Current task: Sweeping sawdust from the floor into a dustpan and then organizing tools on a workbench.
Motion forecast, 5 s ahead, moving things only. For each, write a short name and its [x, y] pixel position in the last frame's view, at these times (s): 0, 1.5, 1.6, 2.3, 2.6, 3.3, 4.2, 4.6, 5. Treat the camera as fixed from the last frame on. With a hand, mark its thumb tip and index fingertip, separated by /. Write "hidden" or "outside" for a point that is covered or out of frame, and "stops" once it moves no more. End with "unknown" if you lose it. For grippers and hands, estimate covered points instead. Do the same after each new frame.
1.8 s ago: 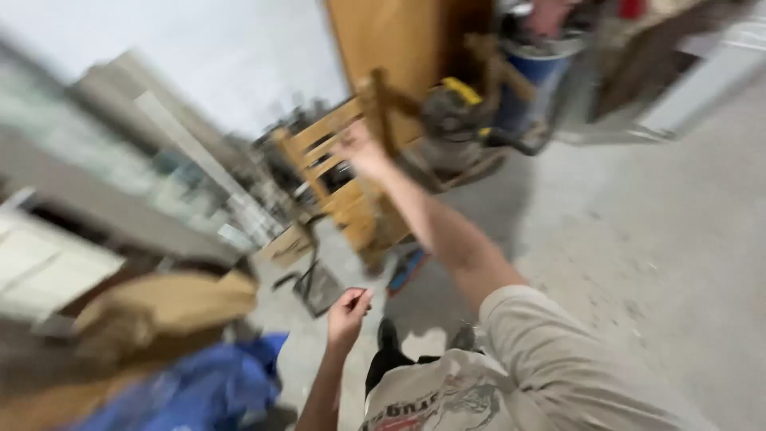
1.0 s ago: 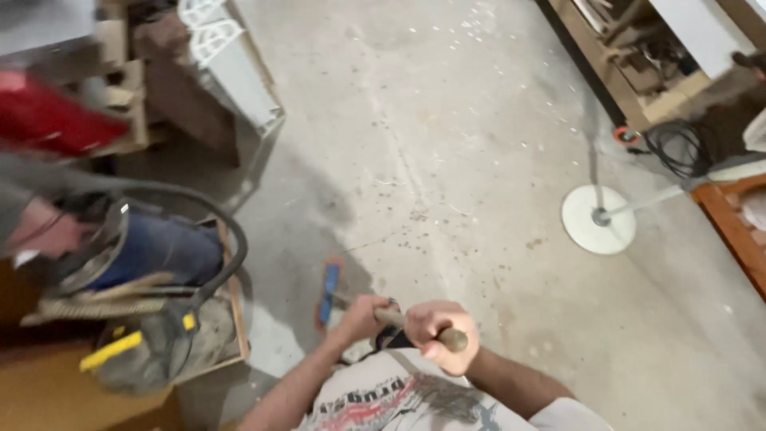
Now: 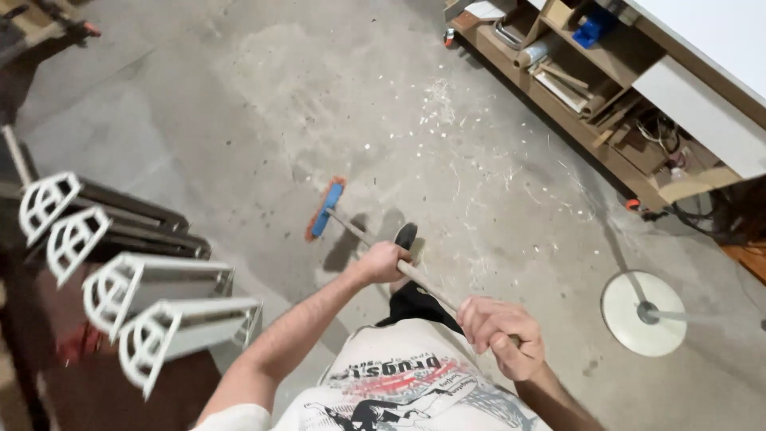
broom with blue head and wooden handle: [381, 251] outside outside outside outside [501, 9] [441, 41] [422, 36] [471, 67]
left hand: [409, 268]/[402, 270] [452, 41]/[455, 46] [461, 27]/[462, 34] [481, 47]/[485, 52] [486, 49]/[494, 55] [501, 63]/[506, 69] [449, 89]/[448, 91] [432, 88]/[434, 89] [482, 118]/[484, 117]
right hand: [493, 340]/[475, 354] outside outside outside outside [559, 0]/[529, 16] [495, 39]/[473, 52] [488, 23]/[468, 43] [537, 42]/[520, 67]

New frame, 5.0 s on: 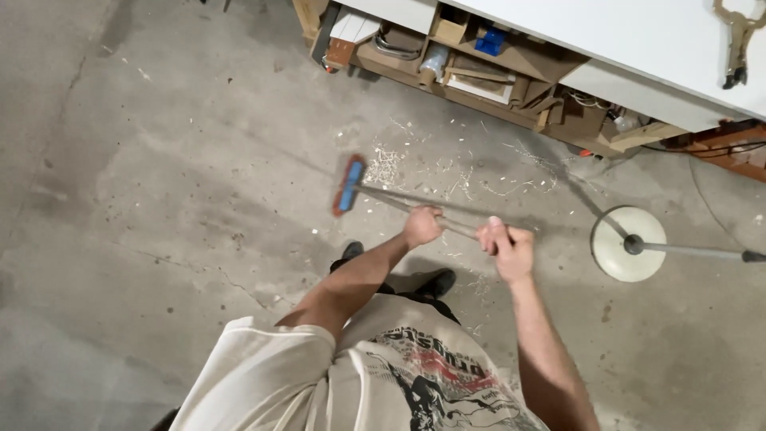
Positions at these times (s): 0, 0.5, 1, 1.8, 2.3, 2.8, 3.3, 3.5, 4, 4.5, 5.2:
broom with blue head and wooden handle: [413, 212] [435, 205] [489, 199] [496, 163] [533, 209] [525, 230] [610, 219] [619, 247] [686, 262] [657, 282] [730, 236]
left hand: [443, 230]/[443, 224] [450, 228]/[445, 224] [505, 232]/[501, 228] [504, 202]/[504, 194] [538, 251]/[535, 249] [524, 264]/[513, 260] [601, 241]/[592, 247] [604, 274]/[597, 274] [666, 300]/[648, 293] [603, 312]/[606, 305] [684, 253]/[681, 255]
right hand: [495, 221]/[490, 255] [520, 237]/[514, 262] [615, 242]/[603, 270] [569, 234]/[552, 249] [651, 284]/[619, 304] [620, 292]/[592, 314] [667, 289]/[650, 304] [678, 318]/[661, 332] [765, 360]/[745, 377] outside/[745, 382] [756, 283]/[739, 301]

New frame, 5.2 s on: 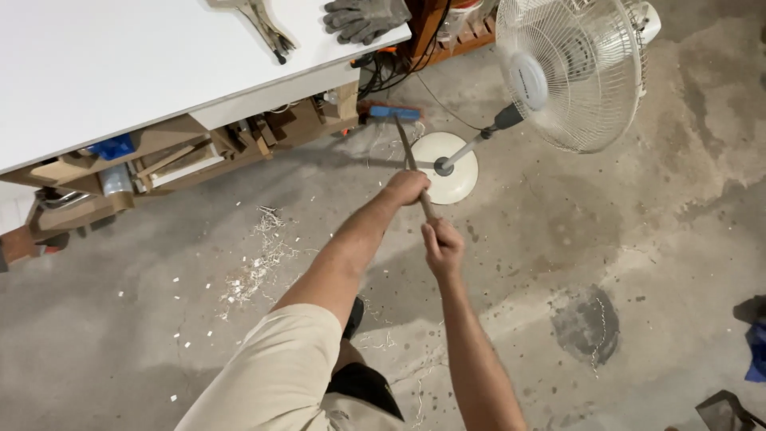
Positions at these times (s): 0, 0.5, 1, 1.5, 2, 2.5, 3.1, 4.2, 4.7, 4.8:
broom with blue head and wooden handle: [413, 170] [386, 234] [265, 361] [210, 327] outside [220, 419] outside outside outside outside
left hand: [422, 191]/[423, 194] [407, 260]/[404, 258] [331, 357]/[313, 364] [272, 325]/[276, 326] outside [274, 386]/[271, 380] outside [364, 426]/[372, 412] [361, 423]/[359, 413] outside/[357, 428]
right hand: [425, 221]/[429, 244] [408, 293]/[407, 322] outside [206, 420]/outside outside outside outside outside outside outside

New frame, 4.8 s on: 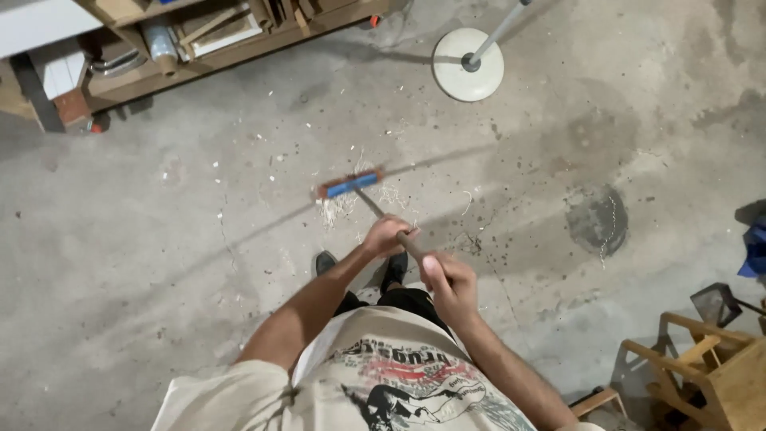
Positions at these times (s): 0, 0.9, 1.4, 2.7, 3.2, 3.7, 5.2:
broom with blue head and wooden handle: [385, 220] [405, 227] [452, 211] [411, 328] [382, 344] [450, 326] [560, 294]
left hand: [405, 250]/[405, 240] [432, 245]/[415, 255] [452, 242]/[447, 240] [399, 350]/[387, 343] [365, 363]/[362, 357] [444, 348]/[428, 340] [544, 325]/[528, 315]
right hand: [427, 258]/[431, 292] [452, 280]/[444, 317] [492, 264]/[484, 296] [374, 422]/outside outside outside [610, 358]/[582, 376]

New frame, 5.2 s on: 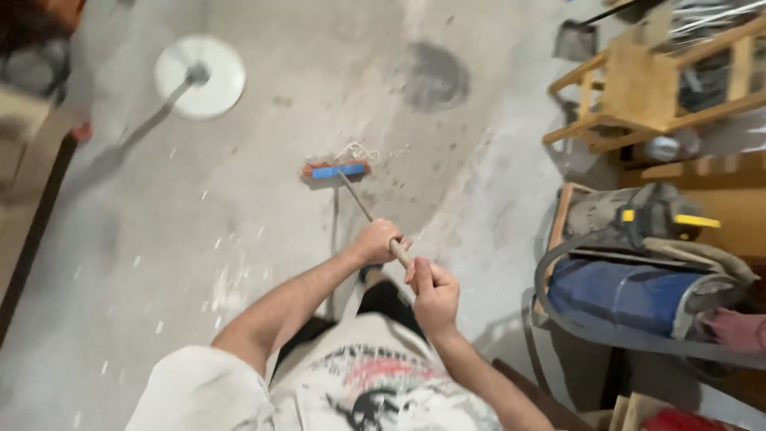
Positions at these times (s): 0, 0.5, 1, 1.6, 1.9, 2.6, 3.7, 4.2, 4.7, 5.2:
broom with blue head and wooden handle: [373, 223] [216, 397] [149, 384] outside [79, 400] outside [393, 164] [344, 112] hidden hidden
left hand: [410, 243]/[394, 246] [297, 358]/[284, 375] [223, 336]/[230, 316] [114, 365]/[95, 399] [139, 337]/[125, 365] outside [384, 185]/[383, 177] [346, 113]/[345, 121] unknown
right hand: [423, 256]/[417, 295] [273, 427]/outside outside outside outside outside [573, 64]/[541, 88] [525, 32]/[522, 41] [618, 12]/[617, 13] [629, 12]/[630, 10]

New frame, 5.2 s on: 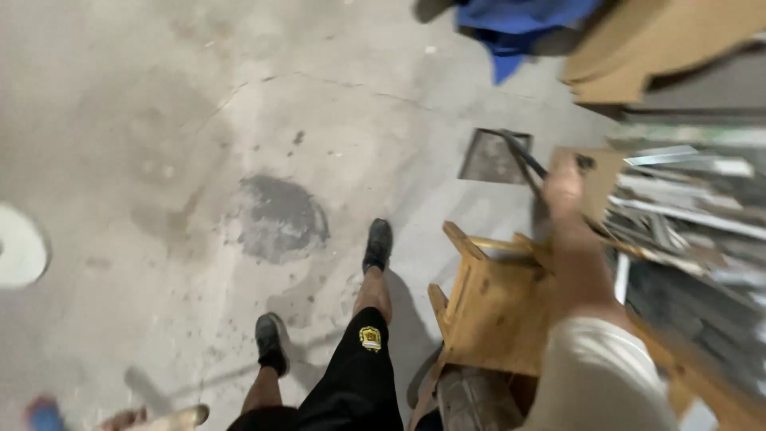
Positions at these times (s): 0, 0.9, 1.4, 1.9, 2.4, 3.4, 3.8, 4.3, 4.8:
dark long-handled dustpan: [498, 157] [287, 191] [123, 338] [125, 387] [136, 372] [112, 405] stops
right hand: [545, 180]/[553, 171] [269, 238]/[300, 228] [65, 407]/[84, 377] outside outside/[96, 429] outside outside outside outside

